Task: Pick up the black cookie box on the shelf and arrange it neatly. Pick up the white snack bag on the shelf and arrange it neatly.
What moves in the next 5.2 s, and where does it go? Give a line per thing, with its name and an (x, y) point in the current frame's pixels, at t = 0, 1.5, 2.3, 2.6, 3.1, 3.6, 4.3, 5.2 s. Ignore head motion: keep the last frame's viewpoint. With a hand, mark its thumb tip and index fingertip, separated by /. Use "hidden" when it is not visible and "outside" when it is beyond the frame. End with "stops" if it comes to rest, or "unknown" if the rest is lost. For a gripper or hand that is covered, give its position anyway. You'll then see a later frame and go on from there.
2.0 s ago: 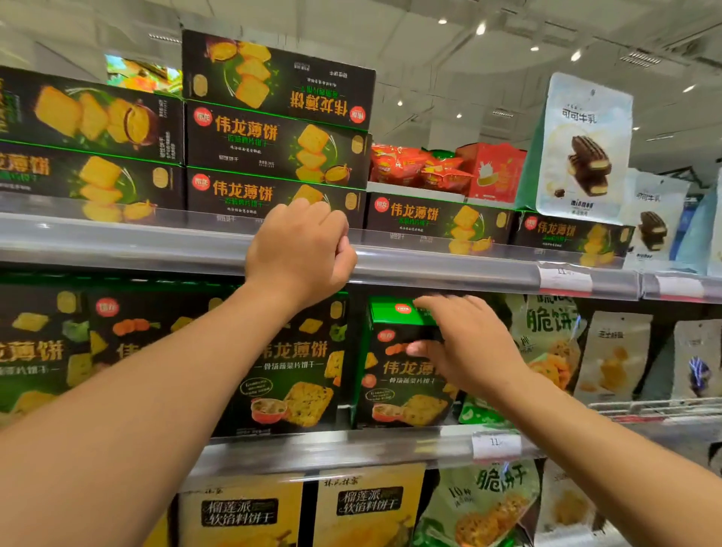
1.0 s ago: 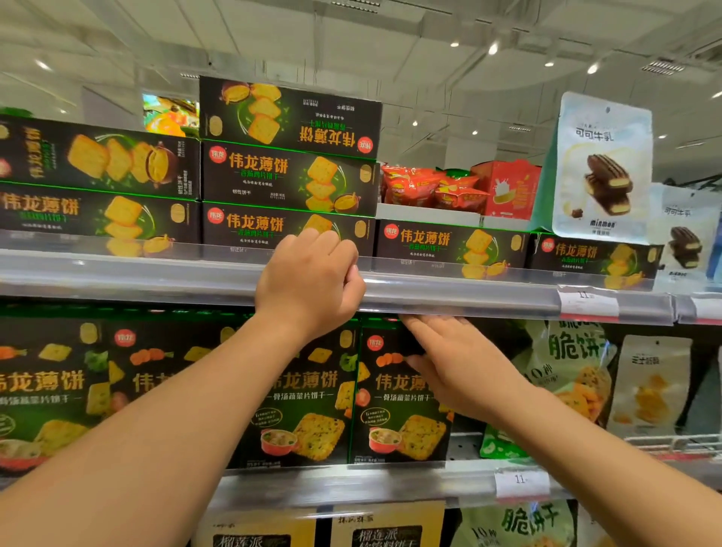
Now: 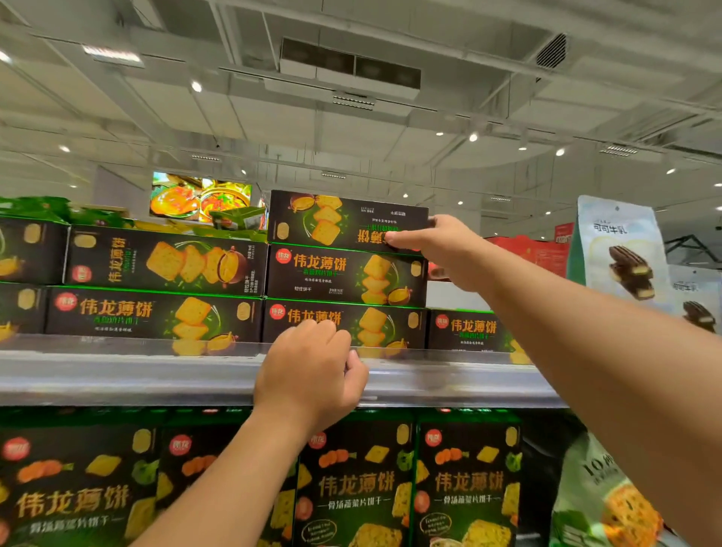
long black cookie box: (347, 223) (496, 287) (490, 288) (490, 288) (468, 283) stops
white cocoa milk snack bag: (623, 254) (623, 254) (623, 254) (623, 254) (623, 254) (623, 254) (623, 254) (718, 241)
left hand: (351, 353)/(333, 370) (465, 365)/(443, 356) (463, 365)/(441, 357) (460, 365)/(439, 358) (458, 367)/(436, 360) (620, 384)/(601, 354) (622, 373)/(594, 356) (698, 362)/(657, 327)
right hand: (380, 237)/(400, 234) (457, 274)/(434, 259) (471, 290)/(445, 255) (468, 292)/(448, 264) (633, 382)/(605, 339) (686, 410)/(653, 375) (668, 278)/(656, 260) outside

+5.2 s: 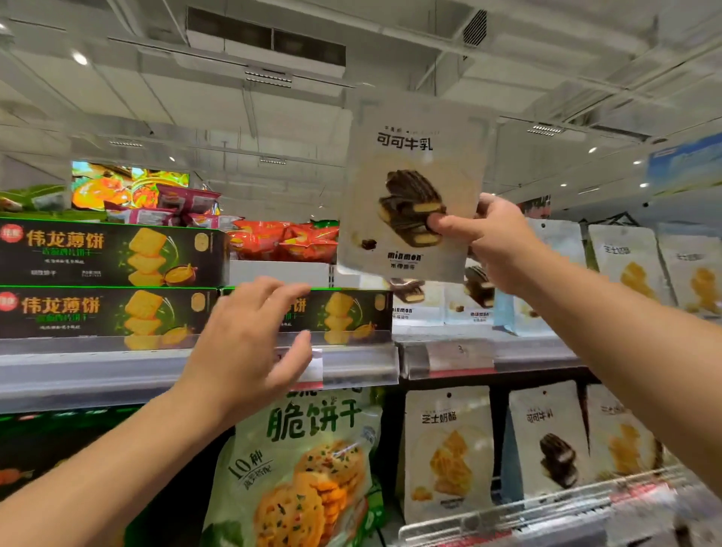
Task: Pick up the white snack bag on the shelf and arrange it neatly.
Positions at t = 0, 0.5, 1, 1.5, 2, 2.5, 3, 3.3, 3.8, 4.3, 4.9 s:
white cocoa milk snack bag: (415, 189) (463, 232) (447, 271) stops
white cheese snack bag: (448, 453) (448, 453) (448, 453) (448, 453) (448, 453) (448, 453) (454, 456) (507, 450) outside outside outside
left hand: (310, 333)/(307, 294) (444, 265)/(427, 222) (437, 294)/(408, 245) (460, 335)/(458, 282) (450, 397)/(462, 360) (436, 413)/(422, 375) (440, 414)/(441, 404) (506, 411)/(515, 402) outside outside outside
right hand: (429, 224)/(438, 207) (477, 264)/(483, 240) (465, 286)/(476, 265) (501, 301)/(508, 261) (529, 389)/(504, 343) (531, 392)/(507, 343) (508, 409)/(507, 351) (537, 416)/(526, 398) outside outside outside

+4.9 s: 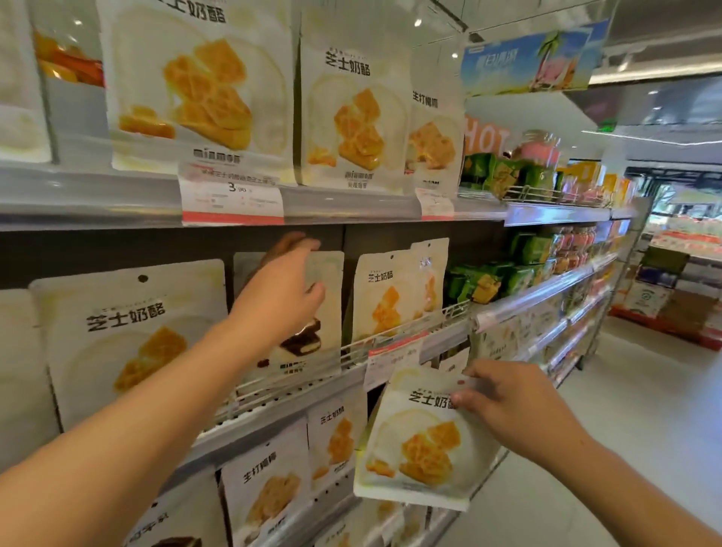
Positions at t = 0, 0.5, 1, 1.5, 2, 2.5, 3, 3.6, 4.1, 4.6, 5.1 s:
white cheese snack bag: (426, 438) (409, 384) (423, 385) (413, 328) (325, 322) (299, 288) (302, 325) (341, 321) hidden hidden hidden
white cocoa milk snack bag: (298, 321) (303, 324) (336, 293) (262, 404) (226, 518) (212, 535) (211, 521) outside outside hidden hidden
left hand: (324, 281)/(320, 237) (316, 271)/(316, 273) (352, 242)/(340, 241) (282, 319)/(269, 306) (229, 418)/(230, 422) (210, 433)/(215, 448) (211, 424)/(214, 439) (218, 490)/(214, 513) unknown
right hand: (447, 394)/(458, 392) (420, 346)/(436, 342) (423, 346)/(435, 344) (421, 291)/(421, 279) (331, 263)/(329, 262) (308, 240)/(301, 229) (305, 275)/(296, 262) (233, 537)/(162, 497) outside unknown

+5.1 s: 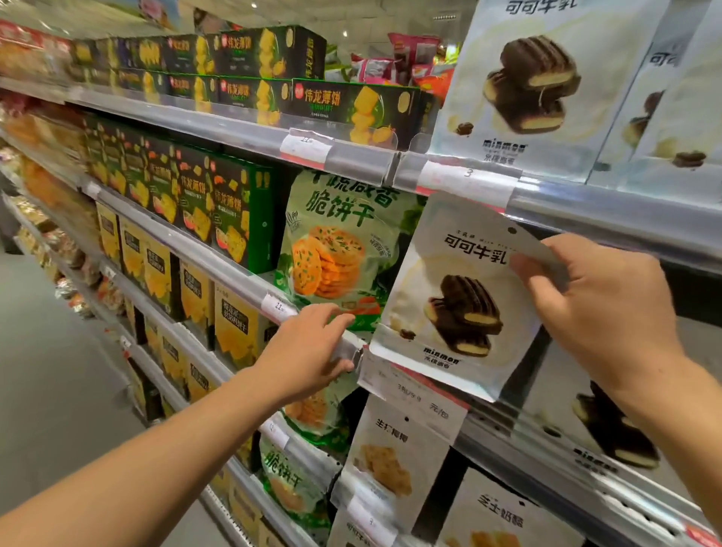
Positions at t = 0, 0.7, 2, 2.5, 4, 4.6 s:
white cocoa milk snack bag: (465, 302) (481, 298) (479, 321) (479, 321) (479, 321) hidden
white coconut cracker bag: (389, 459) (389, 459) (389, 459) (389, 459) outside hidden
left hand: (356, 362)/(353, 309) (345, 378)/(338, 345) (347, 371)/(355, 341) (370, 429)/(371, 403) outside unknown
right hand: (515, 261)/(521, 260) (480, 250)/(504, 255) (479, 381)/(490, 345) (458, 409)/(477, 382) outside unknown

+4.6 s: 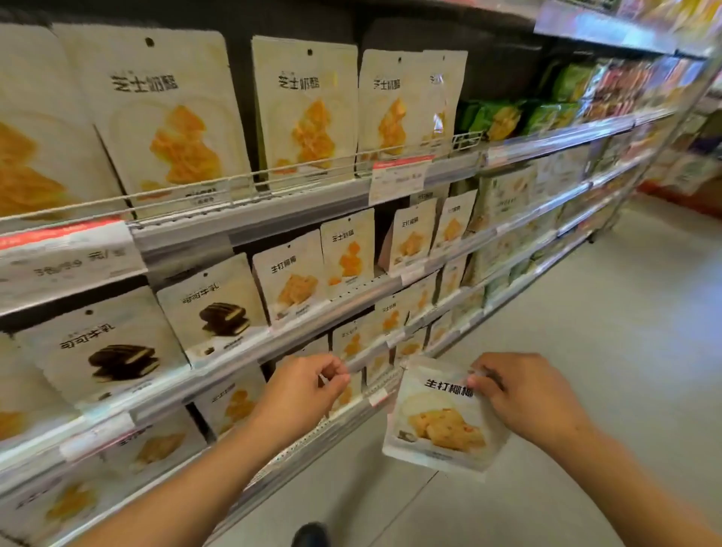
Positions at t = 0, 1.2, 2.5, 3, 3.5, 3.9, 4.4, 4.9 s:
white coconut cracker bag: (444, 418) (441, 278) (358, 256) stops
white cheese snack bag: (349, 252) (366, 249) (351, 344) (348, 342) (344, 341) (348, 346) (270, 449) outside
left hand: (348, 375)/(348, 387) (358, 229)/(352, 231) (338, 338)/(340, 332) (334, 335)/(333, 330) (328, 330)/(328, 327) (331, 329)/(328, 327) (211, 453)/(204, 445) outside
right hand: (464, 372)/(473, 383) (455, 249)/(457, 255) (372, 222)/(369, 224) (365, 229)/(368, 226) (365, 232)/(368, 227) (363, 302)/(329, 294) (249, 414)/(261, 400) outside

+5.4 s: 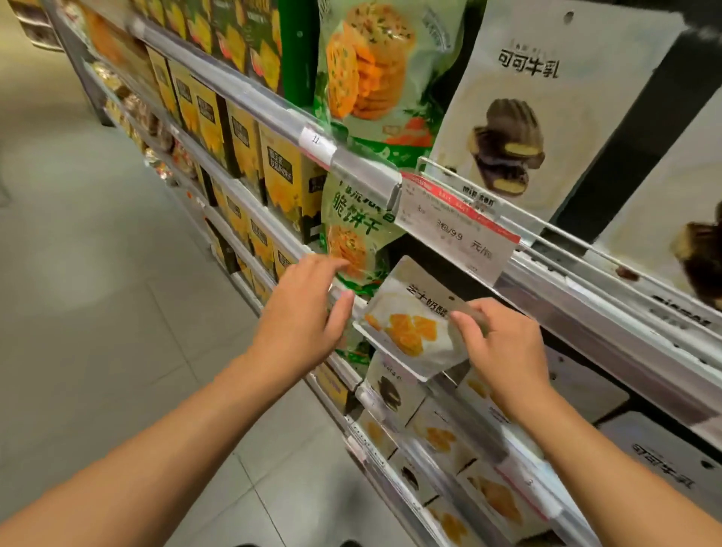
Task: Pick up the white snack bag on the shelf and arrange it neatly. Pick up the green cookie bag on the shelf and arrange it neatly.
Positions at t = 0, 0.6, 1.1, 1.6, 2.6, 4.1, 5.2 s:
white cheese snack bag: (414, 321) (431, 311) (424, 314) (425, 314) hidden hidden hidden
left hand: (352, 292)/(345, 263) (440, 227)/(444, 169) (445, 218)/(446, 170) (444, 221)/(446, 172) outside unknown
right hand: (455, 312)/(456, 318) (468, 299)/(473, 341) (456, 295)/(466, 295) (459, 299)/(463, 303) unknown

